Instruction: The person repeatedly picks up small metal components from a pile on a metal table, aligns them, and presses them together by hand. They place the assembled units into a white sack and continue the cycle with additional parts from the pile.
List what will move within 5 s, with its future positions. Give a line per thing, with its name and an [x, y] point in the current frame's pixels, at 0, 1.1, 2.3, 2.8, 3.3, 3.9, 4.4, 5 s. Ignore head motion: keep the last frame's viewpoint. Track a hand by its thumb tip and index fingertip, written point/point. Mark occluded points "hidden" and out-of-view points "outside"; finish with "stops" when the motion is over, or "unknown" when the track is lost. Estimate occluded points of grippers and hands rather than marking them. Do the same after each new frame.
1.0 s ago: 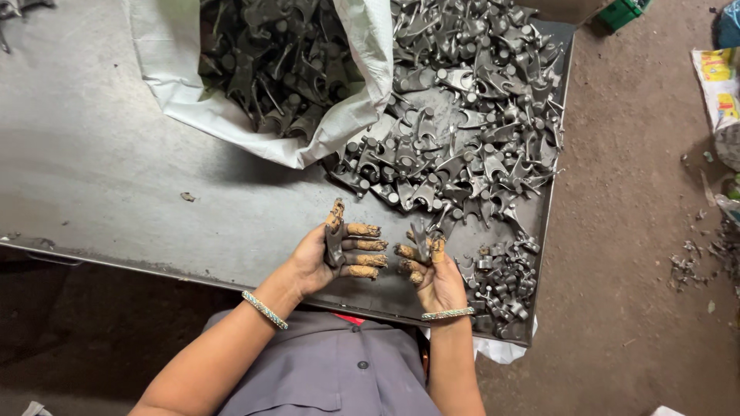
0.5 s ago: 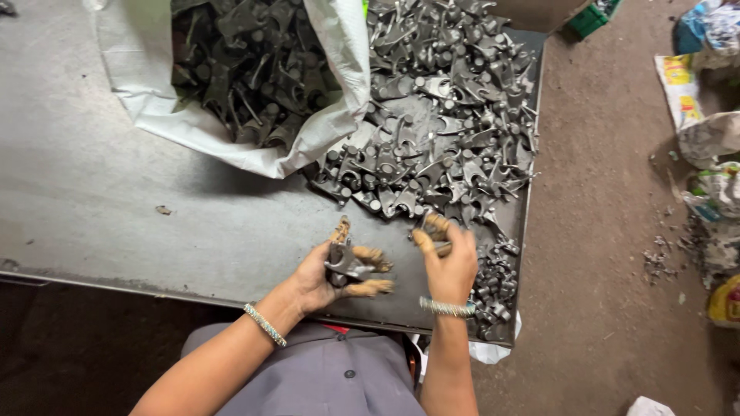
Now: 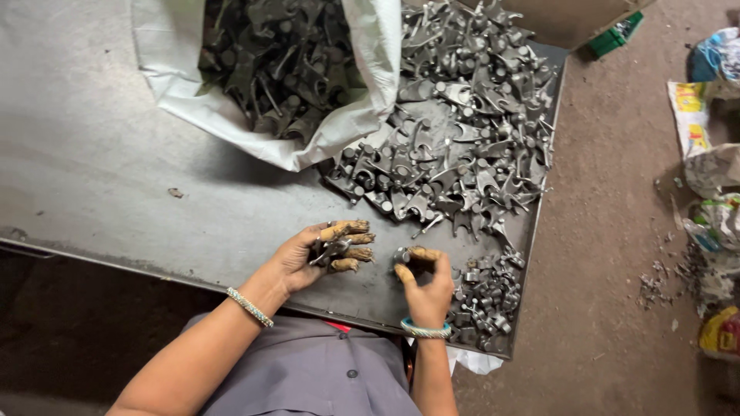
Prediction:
bunch of metal shift forks: [332, 250] [350, 251] [326, 237] [348, 261] [342, 254] [349, 265] [347, 265] [309, 154]
metal shift fork: hidden hidden [409, 218] [409, 218] [438, 235] hidden hidden hidden
metal shift fork: hidden hidden hidden hidden hidden [449, 237] [412, 254] hidden
left hand: [334, 225]/[361, 225] [342, 217]/[378, 230] [313, 205]/[353, 215] [344, 224]/[376, 239] [334, 218]/[368, 231] [340, 227]/[376, 240] [341, 233]/[373, 236] [275, 128]/[304, 126]
right hand: [402, 266]/[421, 255] [404, 228]/[413, 207] [427, 258]/[423, 241] [408, 235]/[417, 215] [451, 248]/[450, 239] [425, 236]/[457, 230] [422, 259]/[431, 239] [398, 235]/[383, 208]

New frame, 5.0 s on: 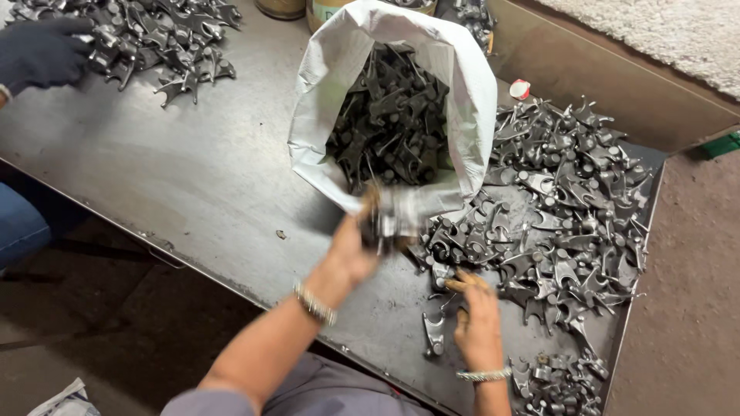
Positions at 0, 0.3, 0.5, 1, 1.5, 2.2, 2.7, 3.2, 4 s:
bunch of metal shift forks: [393, 220] [398, 83] hidden hidden hidden hidden hidden hidden hidden
metal shift fork: [434, 334] [434, 334] [434, 334] [440, 328] [415, 316] [397, 316] [398, 301] [396, 288] [396, 322]
metal shift fork: [452, 299] [444, 299] [454, 308] [462, 348] [439, 340] [461, 333] hidden hidden hidden
metal shift fork: hidden hidden hidden hidden hidden hidden hidden [459, 307] [484, 332]
left hand: [369, 194]/[392, 195] [361, 66]/[395, 58] [385, 170]/[390, 153] [426, 316]/[433, 307] [411, 287]/[431, 297] [413, 298]/[426, 288] [418, 280]/[426, 266] [418, 292]/[414, 243] [418, 309]/[433, 293]
right hand: [464, 310]/[453, 280] [457, 308]/[455, 284] [462, 320]/[479, 306] [480, 340]/[471, 326] [438, 350]/[451, 333] [469, 346]/[464, 330] [469, 276]/[472, 242] [481, 323]/[478, 310] [489, 347]/[488, 327]

